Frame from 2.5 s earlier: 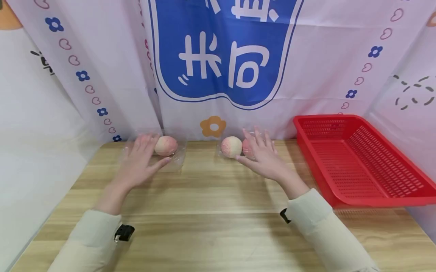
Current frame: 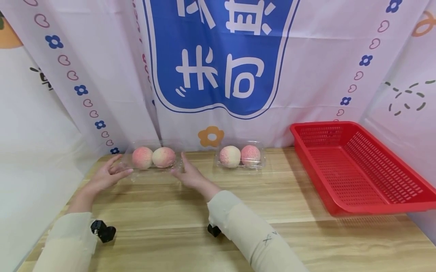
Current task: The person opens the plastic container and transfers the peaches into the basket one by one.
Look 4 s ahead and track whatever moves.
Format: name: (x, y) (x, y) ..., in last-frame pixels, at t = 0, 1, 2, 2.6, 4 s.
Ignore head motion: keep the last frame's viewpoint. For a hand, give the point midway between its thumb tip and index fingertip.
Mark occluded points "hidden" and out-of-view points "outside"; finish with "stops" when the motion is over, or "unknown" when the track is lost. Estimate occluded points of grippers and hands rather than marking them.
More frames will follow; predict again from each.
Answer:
clear plastic clamshell container: (151, 163) (158, 160) (188, 151) (208, 162) (240, 186)
pale yellow and pink peach: (163, 157) (171, 154) (198, 143) (219, 154) (246, 179)
pink peach: (142, 158) (148, 156) (173, 145) (193, 155) (220, 180)
left hand: (121, 161) (127, 160) (151, 152) (173, 164) (203, 189)
right hand: (172, 160) (182, 154) (213, 146) (237, 159) (266, 186)

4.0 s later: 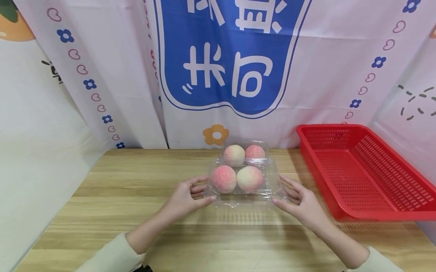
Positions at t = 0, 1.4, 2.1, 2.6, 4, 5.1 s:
clear plastic clamshell container: (244, 186) (249, 189) (249, 191) (249, 192) (251, 191) (253, 190)
left hand: (207, 187) (215, 191) (215, 192) (213, 193) (205, 188) (209, 198)
right hand: (270, 187) (275, 189) (275, 194) (275, 191) (215, 194) (216, 198)

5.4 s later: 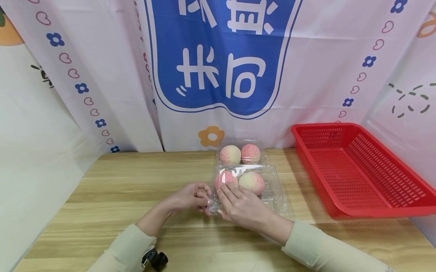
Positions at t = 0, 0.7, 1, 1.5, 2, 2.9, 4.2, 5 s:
left hand: (205, 200) (205, 200) (205, 200) (206, 200) (209, 200) (207, 201) (207, 199) (208, 192)
right hand: (212, 200) (212, 199) (212, 198) (212, 199) (227, 202) (268, 196) (270, 193) (272, 183)

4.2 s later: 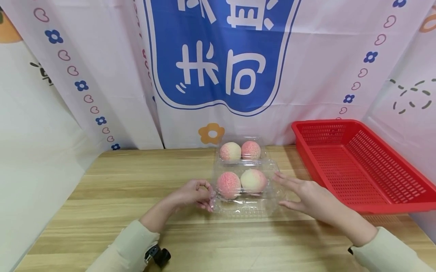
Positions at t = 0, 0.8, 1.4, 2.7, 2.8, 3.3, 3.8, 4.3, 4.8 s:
right hand: (270, 190) (272, 180) (271, 161) (267, 136) (267, 136) (270, 138) (284, 137) (262, 161) (246, 173)

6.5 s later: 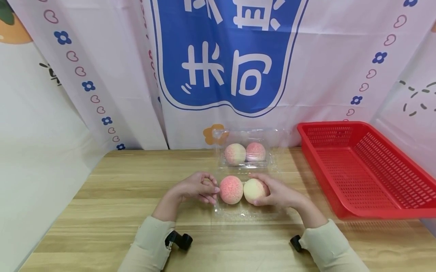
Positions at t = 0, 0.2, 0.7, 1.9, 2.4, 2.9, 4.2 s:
pale yellow and pink peach: (256, 191) (256, 192) (256, 191) (271, 174) (283, 163) (299, 148) (334, 132)
right hand: (245, 189) (245, 190) (244, 190) (258, 175) (270, 165) (286, 149) (322, 130)

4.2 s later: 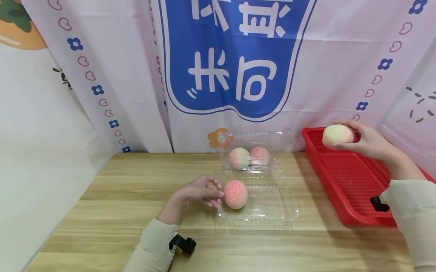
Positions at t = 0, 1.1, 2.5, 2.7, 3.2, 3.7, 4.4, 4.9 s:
pale yellow and pink peach: (339, 137) (337, 147) (335, 164) stops
right hand: (327, 135) (326, 144) (322, 161) (322, 159) (327, 147) (328, 121) (292, 132) (264, 161)

